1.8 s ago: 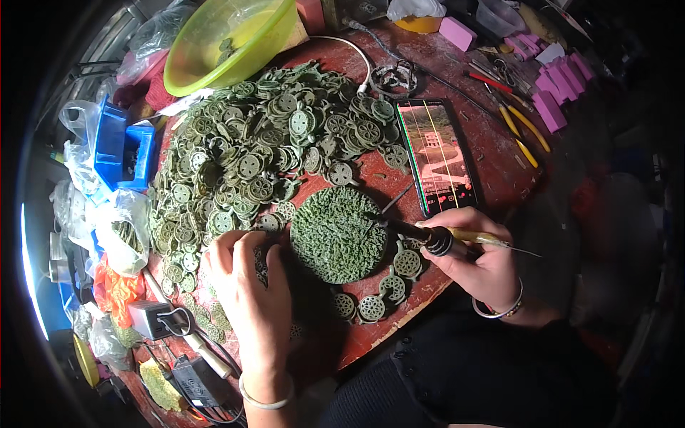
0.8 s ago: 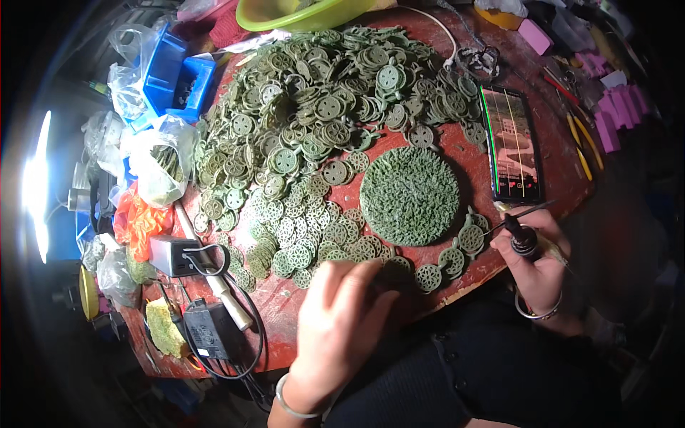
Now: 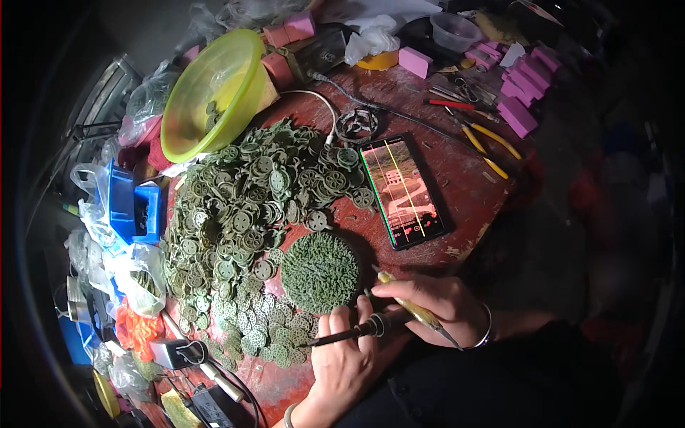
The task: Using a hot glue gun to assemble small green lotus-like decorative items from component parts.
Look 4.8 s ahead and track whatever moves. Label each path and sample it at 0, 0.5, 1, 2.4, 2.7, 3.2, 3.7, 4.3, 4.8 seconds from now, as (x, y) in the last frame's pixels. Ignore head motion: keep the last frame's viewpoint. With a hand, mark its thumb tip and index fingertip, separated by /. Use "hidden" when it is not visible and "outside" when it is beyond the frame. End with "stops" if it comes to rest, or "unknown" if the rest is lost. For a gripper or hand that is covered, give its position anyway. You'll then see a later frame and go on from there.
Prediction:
black soldering iron: (366, 328) (407, 206) (445, 176) (425, 186) (432, 167) (449, 173) (453, 172) (438, 229) (353, 270)
yellow-handled metal pick: (417, 310) (455, 203) (478, 184) (462, 187) (467, 178) (481, 183) (483, 183) (469, 234) (395, 263)
bunch of assembled green lotus discs: (370, 298) (354, 321) (349, 330) (334, 349) (285, 332) (202, 117) (207, 121) stops
left hand: (397, 338)/(365, 302) (385, 337)/(371, 305) (382, 334)/(370, 316) (349, 344)/(343, 337) (281, 332)/(278, 325) (175, 105)/(184, 108) (249, 248)/(231, 214) (269, 274)/(253, 248) (298, 307)/(286, 305)
right hand: (402, 308)/(383, 287) (439, 201)/(426, 179) (459, 178)/(455, 158) (440, 190)/(436, 168) (449, 175)/(448, 155) (463, 172)/(468, 155) (464, 175)/(466, 157) (420, 226)/(414, 220) (361, 261)/(348, 248)

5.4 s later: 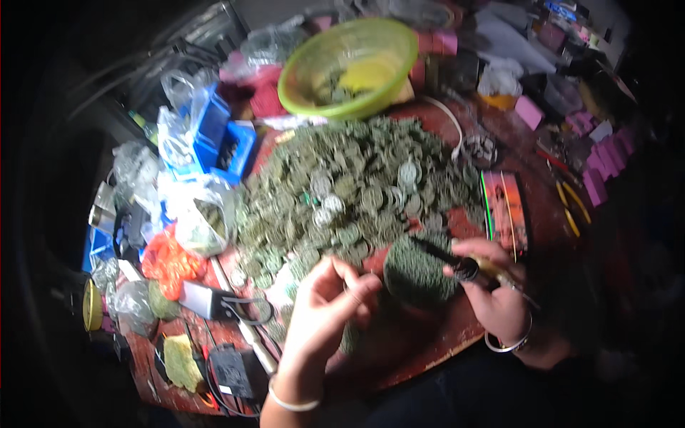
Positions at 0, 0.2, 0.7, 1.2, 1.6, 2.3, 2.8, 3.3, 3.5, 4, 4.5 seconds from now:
black soldering iron: (458, 264) (466, 257) (478, 232) (467, 238) (472, 241) (462, 233) (460, 231) (460, 236) stops
yellow-handled metal pick: (495, 272) (497, 262) (505, 233) (501, 232) (502, 232) (487, 224) (485, 223) (484, 228) stops
left hand: (367, 285)/(354, 286) (368, 295)/(366, 285) (368, 311)/(360, 303) (326, 218)/(330, 228) (319, 90)/(321, 74) (336, 68)/(334, 69) (337, 94)/(331, 90) (330, 102)/(326, 94) (326, 118)/(323, 104) (330, 101)/(330, 92) (334, 112)/(332, 103)
right hand: (458, 266)/(458, 252) (468, 261)/(469, 242) (468, 239)/(469, 225) (458, 246)/(453, 225) (461, 248)/(454, 223) (454, 240)/(448, 224) (454, 239)/(448, 226) (454, 243)/(448, 228) stops

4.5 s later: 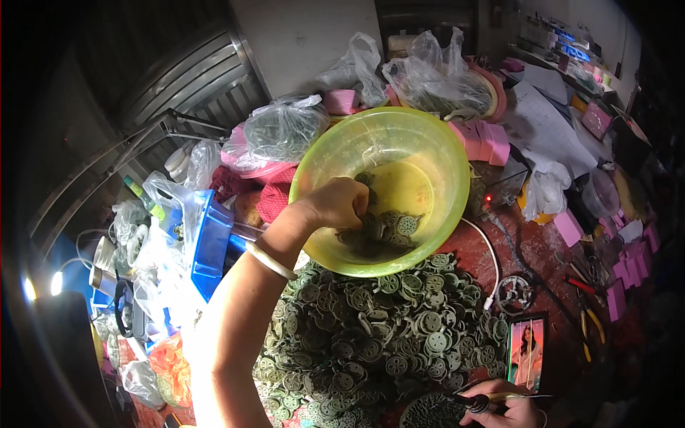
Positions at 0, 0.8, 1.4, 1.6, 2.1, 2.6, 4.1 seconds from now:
left hand: (359, 225)/(357, 212) (356, 195)/(353, 186) (385, 218)/(381, 202) (394, 217)/(390, 205) (377, 226)/(384, 218) (378, 231)/(390, 216) (383, 229)/(380, 213)

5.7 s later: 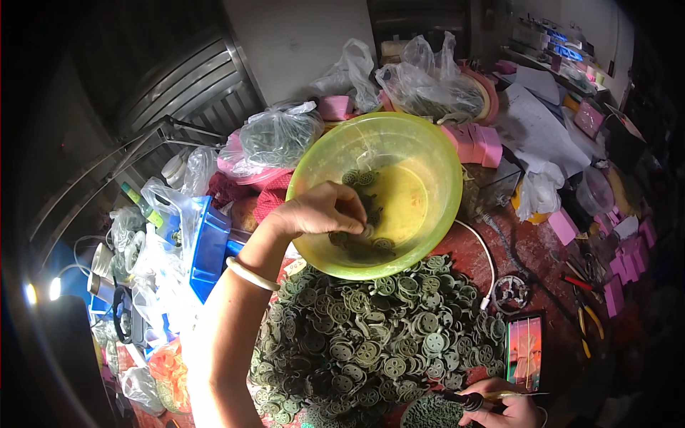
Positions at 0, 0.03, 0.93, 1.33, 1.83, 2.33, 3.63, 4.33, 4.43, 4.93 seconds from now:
black soldering iron: (469, 401) (469, 402) (468, 403) (470, 402) (468, 403) (469, 400) (468, 401) (448, 409) (444, 409) (451, 410)
bunch of assembled green lotus discs: (363, 238) (361, 238) (358, 196) (358, 196) (356, 225) (366, 213) stops
left hand: (360, 233)/(361, 220) (364, 230)/(366, 217) (384, 247)/(378, 231) (379, 204)/(375, 194) (364, 197)/(364, 188) (362, 234)/(352, 214) (328, 210)/(334, 204) (320, 237)/(325, 221) (322, 237)/(324, 220) (359, 190)/(351, 180)
right hand: (469, 411)/(471, 395) (469, 411)/(471, 395) (468, 413)/(471, 395) (469, 413)/(472, 393) (468, 414)/(468, 393) (468, 410)/(469, 394) (469, 413)/(471, 393) (459, 421)/(461, 399) stops

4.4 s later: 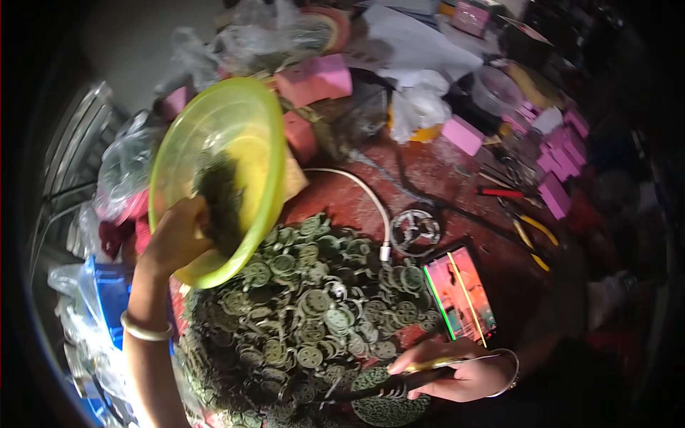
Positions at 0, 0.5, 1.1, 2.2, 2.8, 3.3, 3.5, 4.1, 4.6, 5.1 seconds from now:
black soldering iron: (390, 389) (398, 389) (414, 370) (415, 371) (415, 370) (419, 367) (413, 375) (534, 287) (524, 313) (407, 406)
yellow-handled metal pick: (432, 364) (436, 367) (446, 355) (447, 355) (447, 354) (454, 352) (453, 360) (564, 304) (550, 343) (464, 407)
left hand: (203, 243)/(198, 225) (214, 180)/(201, 173) (242, 247)/(218, 239) (213, 186)/(214, 174) (210, 186)/(209, 184) (162, 258)/(165, 234) (204, 338)/(203, 319) outside outside (351, 427)/(340, 421)
right hand: (415, 394)/(399, 372) (419, 399)/(404, 375) (425, 379)/(416, 367) (427, 380)/(420, 376) (426, 381)/(418, 372) (426, 379)/(418, 366) (423, 392)/(419, 372) (532, 307)/(542, 290) (525, 344)/(535, 321) (438, 414)/(436, 407)

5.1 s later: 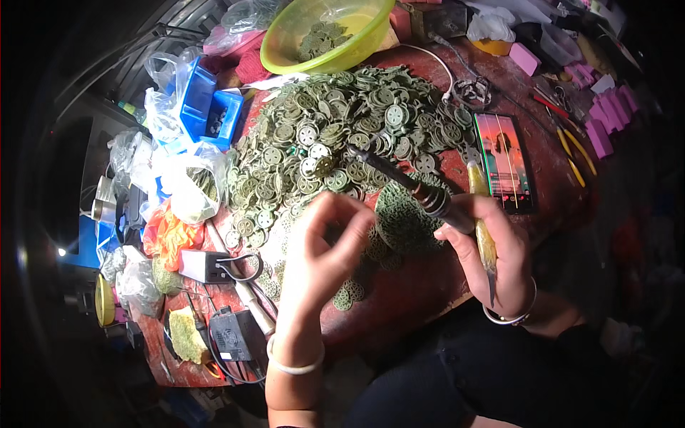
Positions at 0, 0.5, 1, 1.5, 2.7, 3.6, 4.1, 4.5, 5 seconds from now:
black soldering iron: (426, 195) (425, 213) (412, 191) (400, 197) (387, 243) (397, 197) (407, 199) (382, 249) (395, 207)
yellow-handled metal pick: (483, 227) (478, 230) (466, 216) (459, 216) (459, 226) (455, 214) (469, 207) (448, 221) (456, 210)
green perforated disc: hidden hidden hidden (386, 231) hidden (401, 244) (401, 240) (400, 238) (399, 235)
green round lotus base with stem: hidden hidden hidden hidden (380, 234) (386, 243) (401, 233) (394, 229) (397, 234)
left hand: (360, 218)/(351, 211) (372, 254)/(361, 244) (365, 237)/(355, 216) (373, 233)/(377, 222) (391, 248)/(397, 210) (389, 253)/(399, 212) (392, 250)/(403, 212) (376, 242)/(397, 217) (386, 240)/(396, 224)
right hand: (453, 231)/(455, 208) (448, 244)/(450, 219) (431, 227)/(434, 206) (424, 229)/(426, 206) (420, 249)/(419, 221) (417, 235)/(418, 206) (424, 229)/(429, 201) (419, 257)/(414, 226) (416, 245)/(425, 211)

